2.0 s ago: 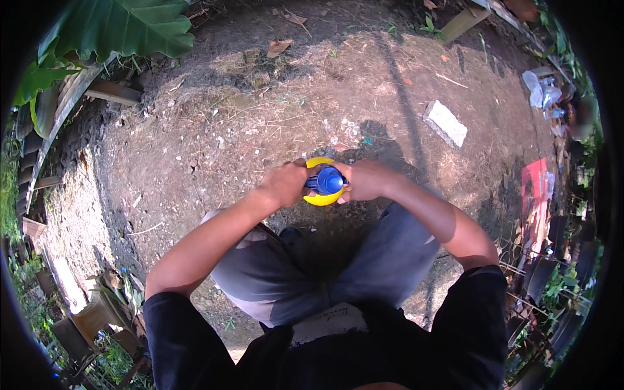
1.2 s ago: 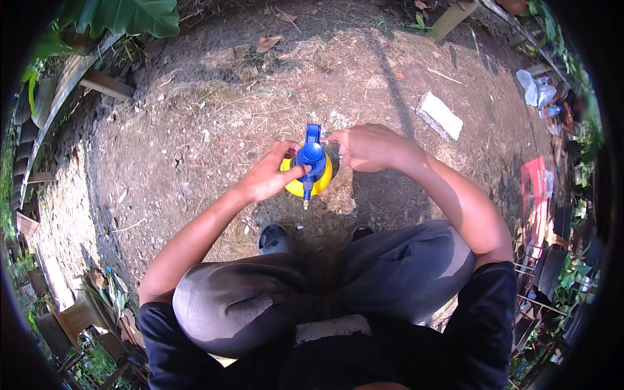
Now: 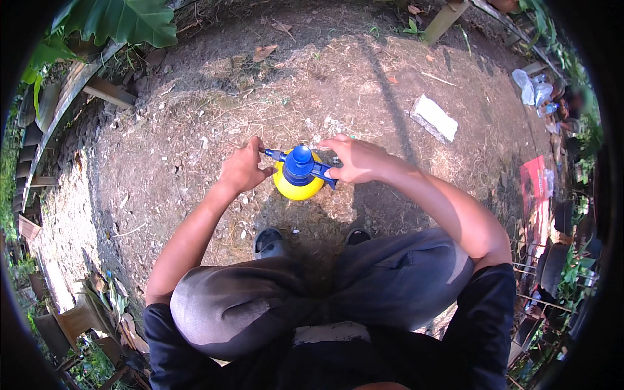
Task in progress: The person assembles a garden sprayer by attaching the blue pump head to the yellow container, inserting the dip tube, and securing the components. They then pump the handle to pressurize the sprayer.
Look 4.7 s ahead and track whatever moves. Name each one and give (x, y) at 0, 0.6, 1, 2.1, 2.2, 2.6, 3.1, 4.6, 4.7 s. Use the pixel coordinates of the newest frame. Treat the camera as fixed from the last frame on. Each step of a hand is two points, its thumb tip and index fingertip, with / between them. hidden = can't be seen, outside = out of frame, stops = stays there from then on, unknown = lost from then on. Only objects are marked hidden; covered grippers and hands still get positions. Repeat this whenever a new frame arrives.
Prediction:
blue sprayer pump head: (300, 167) (299, 168) (302, 171) (304, 122) (326, 89) hidden hidden hidden hidden
yellow sprayer container: (297, 179) (296, 176) (298, 176) (317, 132) (337, 100) hidden hidden hidden hidden
left hand: (276, 176)/(260, 148) (303, 200)/(285, 154) (303, 200)/(288, 152) (242, 154)/(245, 138) (207, 105)/(220, 92) unknown
right hand: (327, 176)/(323, 145) (296, 180)/(304, 155) (309, 178)/(308, 154) (305, 125)/(309, 115) (320, 97)/(331, 82) unknown

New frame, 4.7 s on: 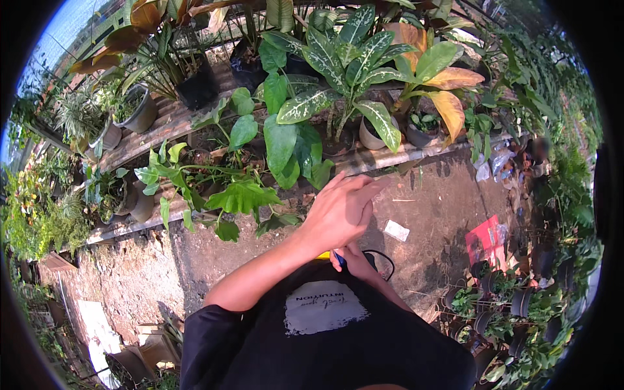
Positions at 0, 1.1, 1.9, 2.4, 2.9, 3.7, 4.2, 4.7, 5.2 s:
blue sprayer pump head: (338, 256) (338, 190) (256, 228) (247, 238) (245, 230) (250, 234) (272, 277) (305, 356) (296, 304)
yellow sprayer container: (324, 255) (329, 195) (249, 227) (237, 224) (236, 225) (231, 241) (272, 270) (297, 348) (293, 305)
left hand: (364, 206)/(381, 182) (319, 156)/(329, 160) (245, 189)/(260, 190) (261, 240)/(256, 243) (254, 225)/(258, 218) (239, 221)/(244, 206) (274, 281)/(268, 258) (332, 334)/(338, 325) (335, 314)/(326, 302)
right hand: (335, 246)/(332, 236) (347, 199)/(339, 178) (259, 238)/(266, 215) (251, 244)/(251, 237) (247, 245)/(250, 232) (247, 246)/(259, 224) (278, 287)/(287, 264) (306, 342)/(306, 331) (308, 315)/(306, 308)

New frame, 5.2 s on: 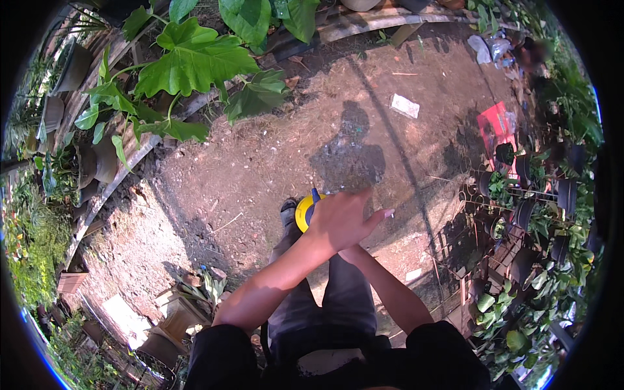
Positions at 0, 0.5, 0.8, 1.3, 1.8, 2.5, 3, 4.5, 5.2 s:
blue sprayer pump head: (314, 210) (317, 196) (318, 192) (321, 186) (316, 186) (317, 167) (317, 176) (321, 172) (316, 167)
yellow sprayer container: (309, 214) (305, 174) (311, 175) (311, 175) (311, 175) (316, 181) (317, 182) (316, 181) (312, 172)
left hand: (385, 210)/(362, 194) (338, 162)/(331, 156) (327, 172)/(323, 163) (333, 154)/(329, 157) (322, 160)/(321, 162) (320, 183)/(311, 159) (317, 189)/(317, 166) (307, 190)/(308, 173) (315, 182)/(301, 159)
right hand: (334, 223)/(328, 214) (320, 179)/(319, 174) (314, 185)/(310, 181) (315, 181)/(314, 172) (314, 182)/(313, 171) (313, 180)/(320, 162) (327, 174)/(315, 165) (316, 181)/(322, 163) (316, 174)/(312, 158)

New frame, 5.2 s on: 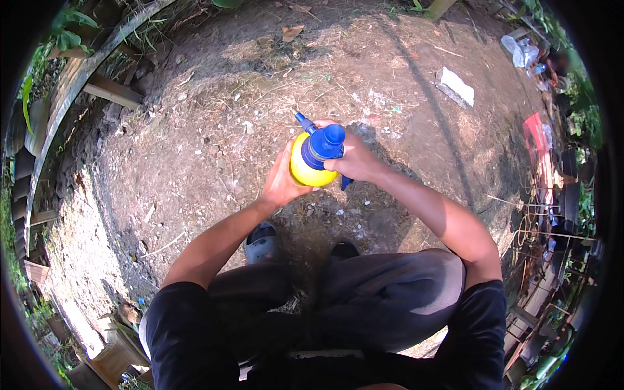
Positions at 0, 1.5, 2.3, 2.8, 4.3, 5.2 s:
blue sprayer pump head: (323, 148) (312, 118) (377, 44) (382, 60) (348, 88) (345, 109)
yellow sprayer container: (312, 164) (300, 138) (326, 157) stops
left hand: (317, 188)/(291, 137) (308, 164)/(282, 131) (347, 110)/(327, 71) (346, 113)/(314, 108) (320, 127)/(317, 97) (318, 142)/(314, 77)
right hand: (322, 164)/(314, 127) (288, 132)/(324, 111) (409, 51)/(393, 6) (399, 53)/(389, 67) (399, 91)/(376, 65) (395, 111)/(361, 92)

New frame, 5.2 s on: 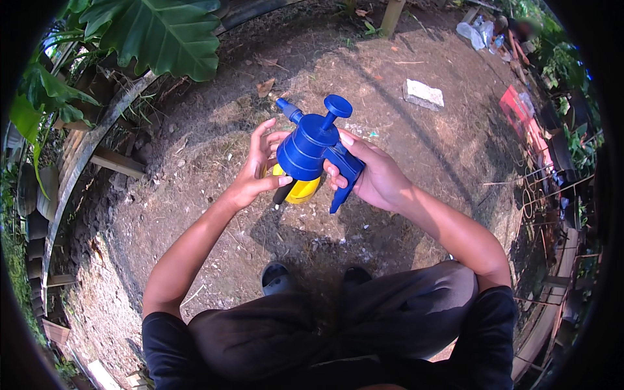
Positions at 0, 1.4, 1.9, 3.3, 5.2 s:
blue sprayer pump head: (308, 148) (317, 165) (324, 172) (327, 104) (300, 170)
yellow sprayer container: (297, 183) (297, 183) (297, 183) (297, 183) (282, 176)
left hand: (295, 180)/(283, 127) (324, 194)/(314, 167) (324, 191)/(315, 156) (298, 155)/(302, 144) (315, 182)/(306, 152)
right hand: (345, 138)/(319, 131) (346, 167)/(340, 142) (342, 160)/(350, 161) (341, 91)/(332, 83) (283, 148)/(288, 138)

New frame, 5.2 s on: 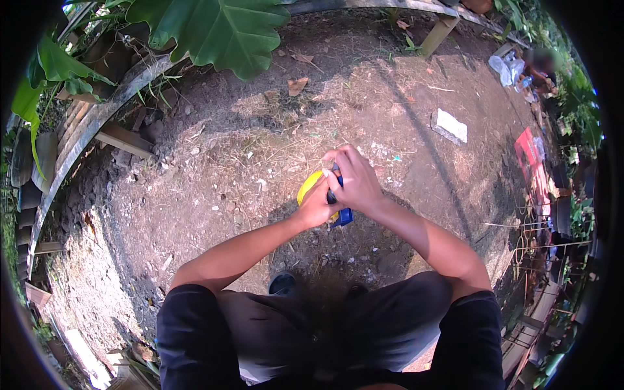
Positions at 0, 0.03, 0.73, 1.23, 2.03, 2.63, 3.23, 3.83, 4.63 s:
blue sprayer pump head: (336, 193) (337, 192) (336, 172) (336, 159) (334, 178) (333, 192) (336, 189) (334, 190) (340, 189)
left hand: (345, 205)/(342, 172) (344, 207)/(342, 174) (348, 172)/(342, 161) (344, 178)/(330, 158) (340, 200)/(330, 163) (344, 219)/(328, 171) (332, 182)/(334, 171) (328, 183)/(326, 170) (333, 183)/(337, 176)
right hand: (328, 171)/(334, 161) (327, 175)/(333, 164) (337, 150)/(336, 148) (333, 169)/(334, 168) (343, 159)/(343, 161) (338, 164)/(335, 167) (335, 203)/(328, 207) (333, 206)/(332, 207) (335, 201)/(349, 200)

